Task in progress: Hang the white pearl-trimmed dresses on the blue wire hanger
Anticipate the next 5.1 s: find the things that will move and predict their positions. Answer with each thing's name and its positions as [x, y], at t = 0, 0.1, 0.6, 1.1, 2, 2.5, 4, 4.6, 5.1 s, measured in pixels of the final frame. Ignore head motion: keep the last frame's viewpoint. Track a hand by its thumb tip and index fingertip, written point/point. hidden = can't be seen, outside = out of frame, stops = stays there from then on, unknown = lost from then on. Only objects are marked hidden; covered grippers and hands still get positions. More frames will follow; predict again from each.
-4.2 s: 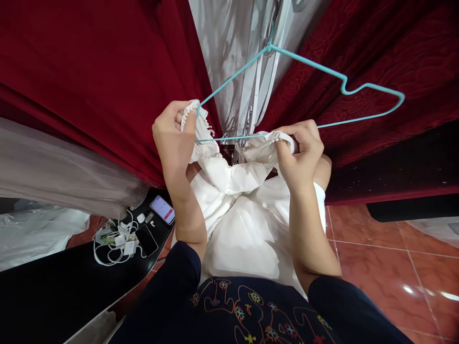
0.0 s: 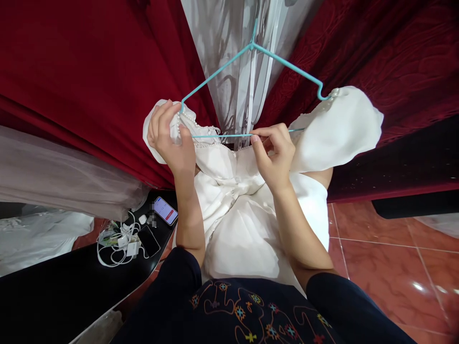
blue wire hanger: [252, 46] [255, 45] [257, 45] [256, 45] [251, 45] [253, 47] [262, 45] [260, 46] [257, 46]
white pearl-trimmed dress: [250, 199] [250, 199] [250, 201] [243, 202] [246, 201] [249, 208] [244, 208] stops
left hand: [186, 121]/[179, 108] [173, 117]/[175, 109] [156, 136]/[154, 133] [200, 139]/[206, 136] [196, 135]/[200, 137] [200, 136]/[205, 137] [173, 108]/[166, 117] [213, 133]/[219, 147] [208, 128]/[210, 137]
right hand: [255, 137]/[250, 137] [256, 137]/[252, 137] [256, 137]/[253, 139] [252, 141]/[251, 135] [356, 95]/[342, 92] [295, 146]/[294, 148] [272, 135]/[268, 140] [273, 135]/[269, 139] [307, 141]/[315, 125]

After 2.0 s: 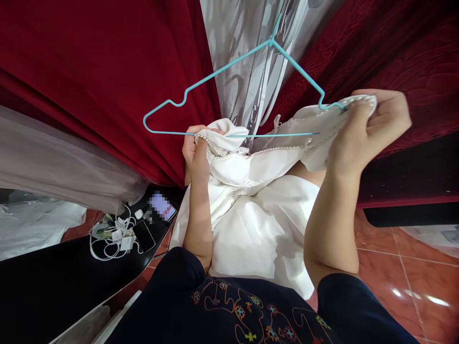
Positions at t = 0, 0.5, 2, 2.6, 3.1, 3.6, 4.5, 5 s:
blue wire hanger: [271, 42] [272, 45] [280, 44] [278, 45] stops
left hand: [206, 131]/[208, 133] [209, 132]/[212, 134] [183, 101]/[174, 109] [222, 130]/[225, 145] [216, 124]/[218, 134] [213, 124]/[214, 135] [214, 123]/[215, 135] [236, 145]/[239, 149]
right hand: [365, 103]/[352, 99] [300, 150]/[299, 151] [281, 136]/[275, 141] [282, 137]/[276, 140] [313, 145]/[323, 129] [386, 113]/[414, 109] [289, 129]/[288, 120] [263, 142]/[258, 135]

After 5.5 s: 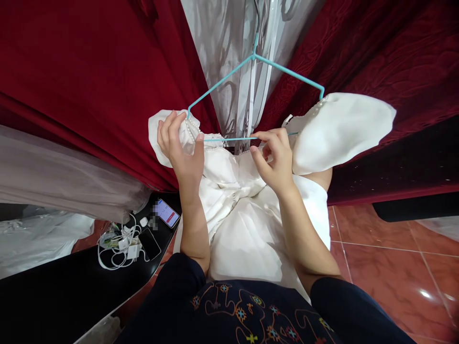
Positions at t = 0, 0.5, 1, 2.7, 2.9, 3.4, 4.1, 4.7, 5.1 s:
left hand: [204, 133]/[187, 118] [154, 142]/[159, 134] [159, 152]/[157, 146] [209, 146]/[213, 144] [205, 145]/[209, 143] [208, 143]/[211, 142] [215, 141]/[216, 141] [202, 150]/[202, 147] [163, 138]/[159, 139]
right hand: [253, 147]/[250, 137] [264, 143]/[259, 137] [262, 138]/[259, 139] unknown

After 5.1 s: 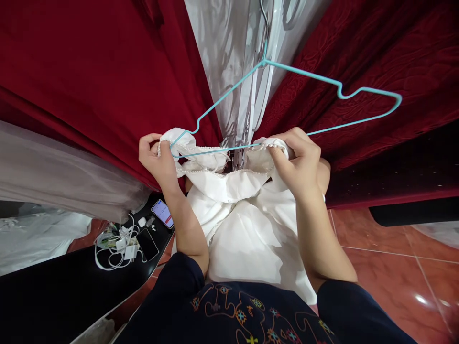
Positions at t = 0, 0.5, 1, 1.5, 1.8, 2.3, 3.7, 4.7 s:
blue wire hanger: [264, 62] [259, 62] [262, 62] [260, 62] [257, 63] [256, 62] stops
left hand: [164, 139]/[161, 139] [173, 120]/[170, 122] [208, 124]/[204, 125] [211, 137]/[224, 133] [203, 138]/[214, 147] [197, 135]/[208, 147] [193, 133]/[204, 146] [193, 133]/[203, 146]
right hand: [270, 145]/[264, 148] [261, 147]/[257, 149] [265, 146]/[261, 148] [262, 147]/[259, 147] [281, 151]/[278, 146] unknown

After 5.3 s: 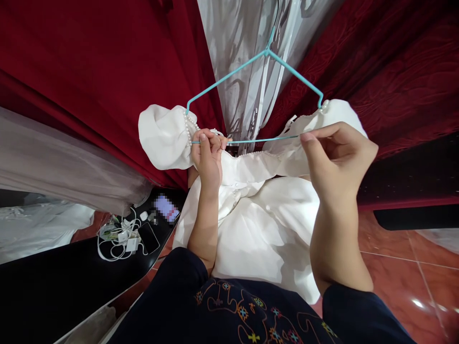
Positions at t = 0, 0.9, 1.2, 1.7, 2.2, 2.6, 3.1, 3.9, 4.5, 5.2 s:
blue wire hanger: [268, 52] [268, 54] [272, 54] [274, 53] [275, 52] [277, 53] [268, 54] [267, 54] [277, 53] [277, 53]
left hand: [199, 127]/[209, 141] [194, 133]/[189, 127] [192, 126]/[190, 117] [159, 141]/[163, 138] [173, 153]/[173, 151] [218, 150]/[221, 139] [211, 145]/[212, 142] [211, 143]/[212, 140] [220, 150]/[220, 146] [167, 135]/[163, 134]
right hand: [302, 135]/[302, 140] [254, 144]/[250, 144] [256, 139]/[259, 145] [259, 138]/[265, 147] [250, 141]/[256, 148] [255, 142]/[259, 146] [309, 120]/[323, 91] [339, 135]/[338, 141] [280, 146]/[270, 144] [283, 142]/[273, 141]

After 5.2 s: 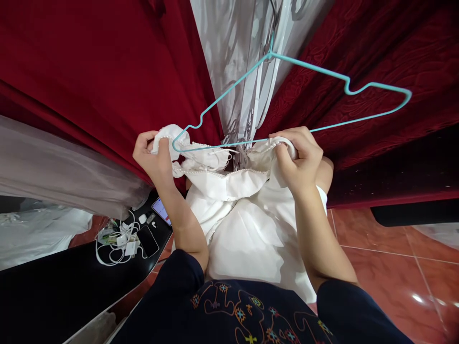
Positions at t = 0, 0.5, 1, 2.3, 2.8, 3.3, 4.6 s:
blue wire hanger: [270, 54] [266, 54] [266, 55] [262, 54] stops
left hand: [164, 137]/[160, 136] [166, 115]/[160, 108] [206, 120]/[201, 114] [207, 135]/[216, 147] [203, 136]/[213, 147] [202, 134]/[214, 146] [208, 136]/[215, 147]
right hand: [279, 142]/[269, 141] [267, 146]/[257, 143] [274, 144]/[265, 141] [373, 130]/[399, 124] [356, 108]/[361, 95] [372, 118]/[391, 112] [265, 145]/[270, 131]

